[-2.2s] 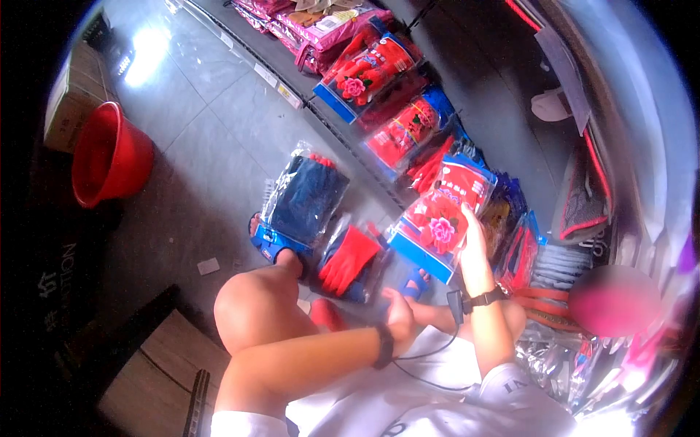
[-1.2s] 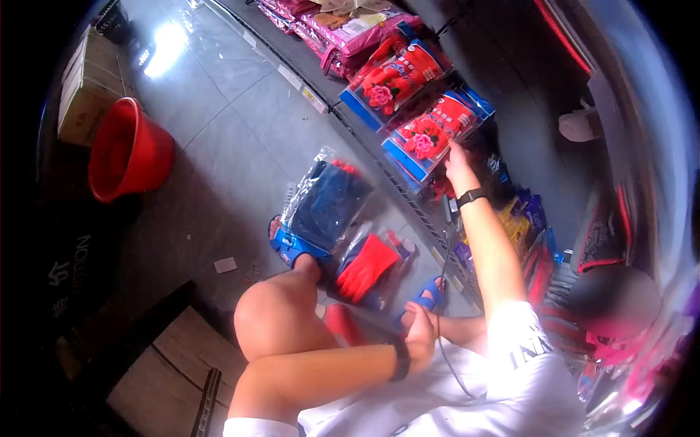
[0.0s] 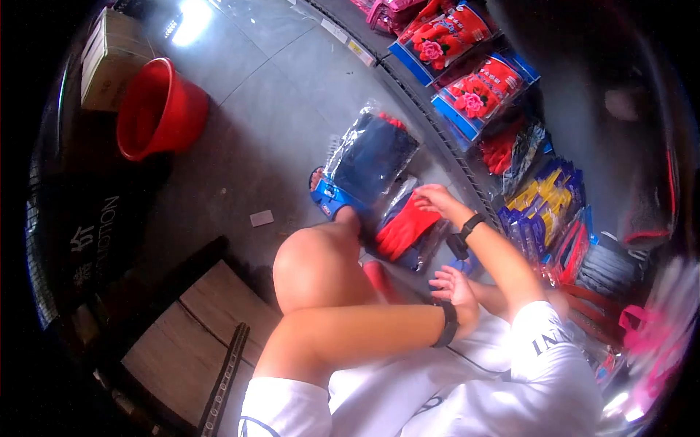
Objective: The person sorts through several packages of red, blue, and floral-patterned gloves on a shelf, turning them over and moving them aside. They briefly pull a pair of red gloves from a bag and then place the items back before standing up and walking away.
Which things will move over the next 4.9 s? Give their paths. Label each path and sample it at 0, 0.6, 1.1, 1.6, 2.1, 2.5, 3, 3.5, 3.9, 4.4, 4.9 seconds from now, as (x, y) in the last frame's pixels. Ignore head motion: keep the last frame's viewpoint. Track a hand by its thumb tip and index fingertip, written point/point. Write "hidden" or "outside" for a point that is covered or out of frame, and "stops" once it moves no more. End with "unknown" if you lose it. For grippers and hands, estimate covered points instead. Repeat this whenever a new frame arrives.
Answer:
dark blue glove package: (366, 161) (366, 161) (366, 161) (367, 161) (415, 201) (509, 222) (543, 264) (522, 292) (507, 267) (532, 104) (491, 89)
left hand: (429, 314)/(427, 300) (425, 338)/(414, 309) (423, 323)/(418, 306) (423, 320)/(418, 303) (473, 314)/(465, 302) (522, 234)/(503, 228) (519, 239)/(519, 237) (504, 244)/(504, 255) (485, 236)/(465, 229) (528, 196)/(524, 153) (526, 218)/(526, 179)
right hand: (418, 189)/(417, 190) (379, 185)/(384, 184) (382, 176)/(384, 179) (385, 171)/(390, 176) (434, 203)/(438, 203) (497, 257)/(502, 252) (540, 288)/(555, 278) (535, 295)/(529, 280) (516, 273)/(517, 257) (536, 114)/(531, 116) (506, 106)/(503, 118)

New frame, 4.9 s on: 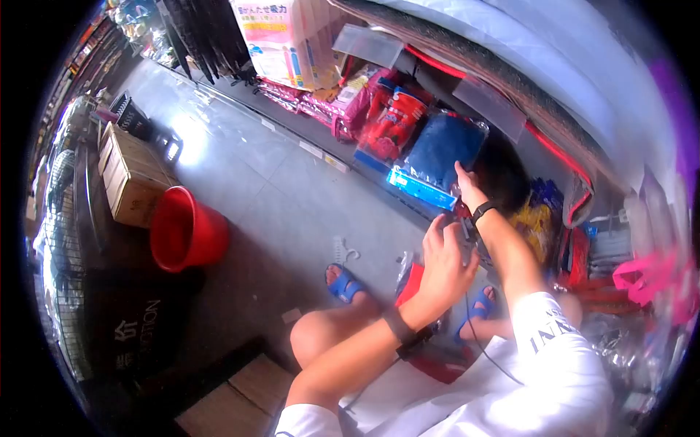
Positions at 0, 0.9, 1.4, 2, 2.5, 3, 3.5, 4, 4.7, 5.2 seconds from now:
red gloves in clear bag: (413, 284) (413, 284) (422, 291) (420, 289) (422, 279) (460, 271) (503, 273) (493, 280) (492, 192) (483, 188)
left hand: (472, 251)/(458, 224) (414, 198)/(409, 191) (419, 196)/(417, 194) (431, 201)/(430, 200) (438, 211)/(433, 209) (447, 236)/(433, 235) (481, 281)/(471, 278) (480, 288)/(456, 279) (477, 280)/(466, 260) (443, 215)/(490, 219)
right hand: (458, 163)/(462, 173) (434, 293)/(440, 296) (423, 289)/(432, 296) (425, 292)/(429, 299) (428, 279)/(432, 281) (470, 293)/(473, 280) (523, 288)/(520, 280) (508, 290)/(505, 279) (508, 197)/(506, 200) (502, 255)/(511, 247)

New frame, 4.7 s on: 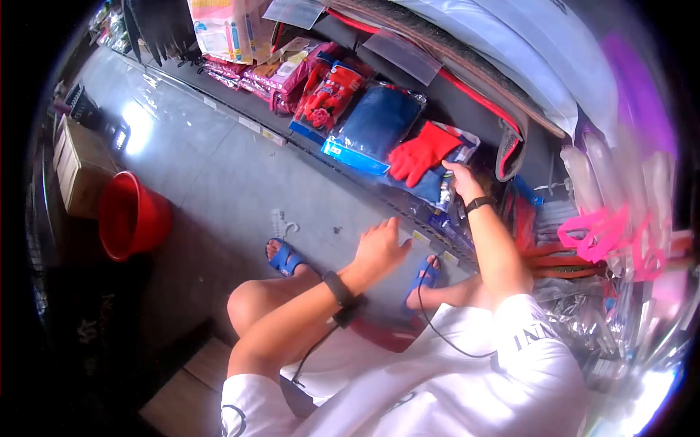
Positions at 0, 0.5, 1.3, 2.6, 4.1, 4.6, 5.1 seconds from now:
left hand: (411, 241)/(399, 222) (366, 170)/(416, 174) (403, 178)/(399, 161) (110, 419)/(105, 407) outside unknown
right hand: (445, 164)/(444, 167) (440, 220)/(450, 213) (412, 176)/(418, 158) unknown

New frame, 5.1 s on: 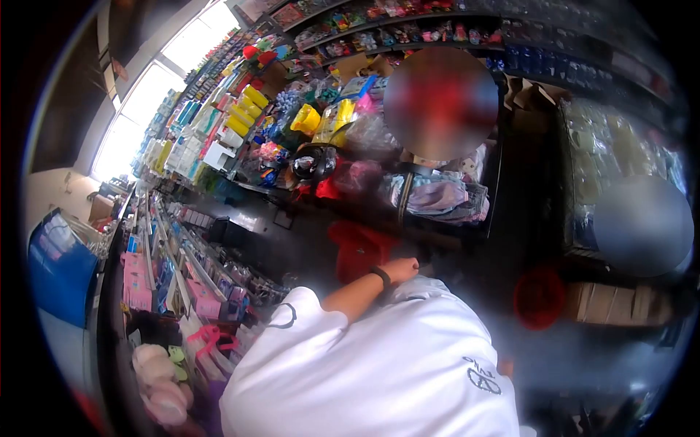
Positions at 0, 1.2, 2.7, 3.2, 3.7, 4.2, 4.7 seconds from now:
left hand: (417, 271)/(416, 268) (502, 262)/(503, 259) (609, 318)/(608, 312) (633, 305)/(629, 303) (615, 299)/(610, 298) (666, 317)/(664, 314) (675, 321)/(673, 319)
right hand: (504, 357)/(503, 356) (486, 390)/(485, 388) (523, 425)/(522, 422) (587, 426)/(584, 426) (613, 417)/(610, 416) (626, 408)/(625, 406) (617, 412)/(616, 411)

